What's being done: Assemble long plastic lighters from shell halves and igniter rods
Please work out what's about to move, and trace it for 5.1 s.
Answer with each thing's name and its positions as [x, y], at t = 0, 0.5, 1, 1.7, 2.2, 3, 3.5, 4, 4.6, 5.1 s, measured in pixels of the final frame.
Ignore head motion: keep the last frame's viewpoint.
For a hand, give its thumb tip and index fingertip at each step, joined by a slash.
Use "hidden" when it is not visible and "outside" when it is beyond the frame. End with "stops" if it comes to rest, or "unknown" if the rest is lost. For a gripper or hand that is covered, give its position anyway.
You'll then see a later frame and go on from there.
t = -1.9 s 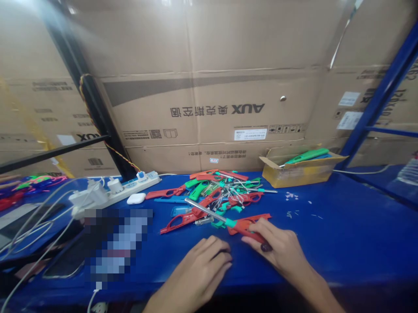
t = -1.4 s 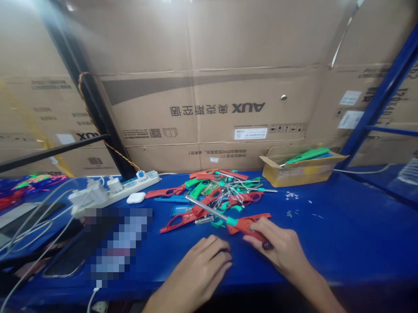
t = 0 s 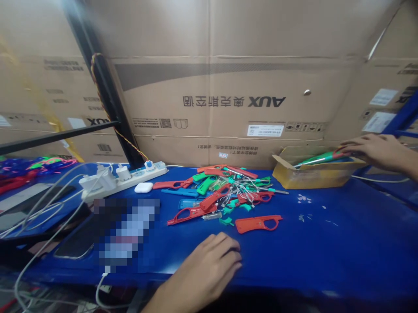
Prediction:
red long lighter with metal nozzle: [333, 157] [321, 164] [338, 161] stops
red lighter shell half: [172, 184] [172, 184] [172, 184] [172, 184] [172, 184] [172, 185] [176, 184] [243, 256] [244, 250] [245, 250]
dark slim screwdriver: hidden hidden hidden [279, 251] [278, 251] [279, 251] [278, 251] [293, 250] [281, 226] [276, 201]
left hand: [241, 266]/[241, 265] [242, 265]/[241, 265] [243, 268]/[242, 265] [212, 225]/[218, 221] [192, 217]/[195, 211] [189, 184]/[186, 177] [189, 175]/[190, 168] [240, 272]/[231, 228] [229, 262]/[238, 241] [230, 263]/[239, 246]
right hand: [339, 136]/[339, 149] [325, 142]/[321, 164] unknown

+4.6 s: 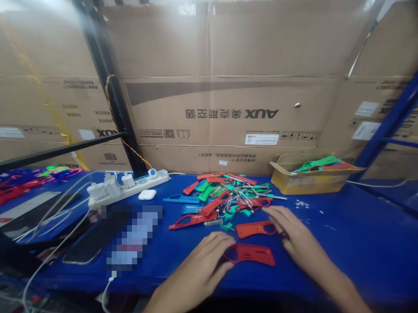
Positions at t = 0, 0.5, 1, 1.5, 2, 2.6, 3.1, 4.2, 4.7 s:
dark slim screwdriver: [280, 230] [275, 205] [270, 184] [266, 165] [268, 177] [267, 176] [269, 173] [267, 185] [245, 196]
metal igniter rod with white wires: hidden hidden hidden hidden hidden hidden hidden [203, 172] [184, 187]
left hand: [231, 266]/[240, 245] [232, 267]/[240, 250] [233, 267]/[241, 251] [234, 252]/[242, 234] [256, 177]/[260, 172] [229, 161]/[231, 154] [254, 199]/[254, 192] [202, 158]/[207, 166] [219, 164]/[228, 172]
right hand: [279, 220]/[261, 210] [257, 188]/[249, 187] [271, 185]/[255, 176] [266, 170]/[258, 169] [260, 175]/[256, 182] [263, 176]/[256, 176] [272, 178]/[262, 169] [262, 186]/[250, 175] [239, 199]/[234, 192]

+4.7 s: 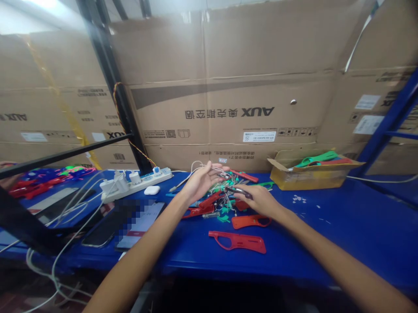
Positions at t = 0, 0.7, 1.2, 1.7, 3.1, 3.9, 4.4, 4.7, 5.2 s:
dark slim screwdriver: [240, 191] [251, 186] [246, 192] [243, 197] [237, 185] [260, 181] [260, 188] [264, 181] [269, 177]
metal igniter rod with white wires: [182, 183] [188, 189] [198, 198] [204, 198] hidden hidden hidden hidden hidden
left hand: [214, 161]/[224, 168] [223, 172]/[224, 179] [230, 179]/[229, 182] [235, 184]/[232, 185] [223, 170]/[224, 164] [239, 189]/[227, 157] [225, 183]/[232, 168] [227, 183]/[231, 174] [225, 175]/[203, 150]
right hand: [235, 194]/[230, 188] [245, 186]/[238, 184] [242, 201]/[232, 199] [245, 197]/[233, 191] [237, 191]/[233, 187] [251, 181]/[249, 180] [251, 185]/[245, 182] [254, 180]/[252, 179] [257, 175]/[258, 177]

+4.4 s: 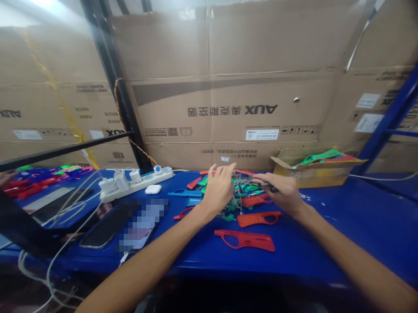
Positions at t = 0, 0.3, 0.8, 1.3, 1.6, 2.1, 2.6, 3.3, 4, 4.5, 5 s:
dark slim screwdriver: [266, 184] [270, 178] [276, 174] [279, 171] [281, 169] [282, 169] [288, 167] [280, 170] [281, 171] [281, 173] [280, 176]
metal igniter rod with green collar and wires: hidden hidden hidden hidden [269, 172] [270, 172] [270, 171] [262, 165] [263, 167] [263, 169] [262, 173]
left hand: [229, 181]/[237, 166] [232, 181]/[235, 172] [229, 172]/[207, 147] [235, 183]/[240, 182] [246, 191]/[242, 187] [244, 186]/[241, 193] [245, 183]/[244, 192] [231, 173]/[233, 175] [233, 174]/[234, 174] [232, 175]/[234, 174] [229, 176]/[231, 176]
right hand: [257, 182]/[250, 179] [260, 177]/[258, 176] [263, 172]/[264, 174] [267, 169]/[267, 172] [269, 167]/[271, 173] [269, 166]/[274, 178] [272, 163]/[272, 172] [267, 170]/[270, 172] [270, 170]/[266, 167] [270, 173]/[266, 171] [268, 177]/[262, 172]

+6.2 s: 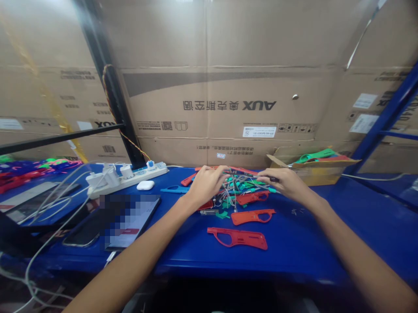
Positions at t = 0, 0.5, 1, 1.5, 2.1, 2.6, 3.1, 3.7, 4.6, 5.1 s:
dark slim screwdriver: [268, 178] [267, 179] [265, 181] [263, 183] [259, 186] [258, 188] [257, 189] [257, 192] [256, 195] [259, 189]
metal igniter rod with green collar and wires: [253, 176] [251, 178] [248, 179] [244, 182] [243, 186] [242, 188] [242, 189] [242, 194] [244, 199] [243, 192]
left hand: [228, 175]/[228, 171] [230, 176]/[229, 176] [233, 180]/[232, 178] [237, 184]/[234, 182] [239, 188]/[235, 186] [239, 187]/[233, 188] [240, 190]/[234, 188] [242, 199]/[236, 194] [251, 211]/[236, 203] [245, 193]/[235, 195]
right hand: [259, 178]/[255, 180] [258, 179]/[252, 179] [256, 180]/[253, 183] [253, 183]/[248, 185] [250, 186]/[245, 188] [248, 187]/[245, 188] [247, 188]/[245, 190] [247, 192]/[247, 197] [244, 194]/[255, 203] [248, 189]/[243, 189]

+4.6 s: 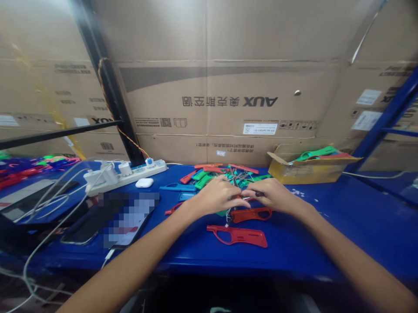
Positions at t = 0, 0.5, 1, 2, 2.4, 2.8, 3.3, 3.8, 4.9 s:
red lighter shell half: [239, 236] [239, 236] [239, 236] [235, 243] [233, 246] [235, 235] [237, 230] stops
dark slim screwdriver: [256, 193] [259, 187] [277, 216] [246, 244] [247, 249] [269, 241] [264, 243] [267, 258] [262, 240]
metal igniter rod with green collar and wires: [244, 197] [243, 190] [249, 171] [214, 215] [210, 224] [204, 230] [198, 228] [196, 226] [195, 224]
left hand: [252, 209]/[236, 201] [245, 191]/[235, 193] [232, 189]/[233, 201] [236, 231]/[233, 242] [225, 233]/[236, 230] [214, 233]/[220, 225] [215, 235]/[222, 228] [214, 229]/[219, 223] [212, 224]/[217, 220]
right hand: [244, 192]/[255, 201] [248, 187]/[243, 187] [254, 214]/[244, 197] [234, 237]/[224, 226] [232, 241]/[230, 242] [253, 230]/[242, 221] [246, 239]/[242, 234] [243, 267]/[241, 244] [249, 235]/[245, 233]

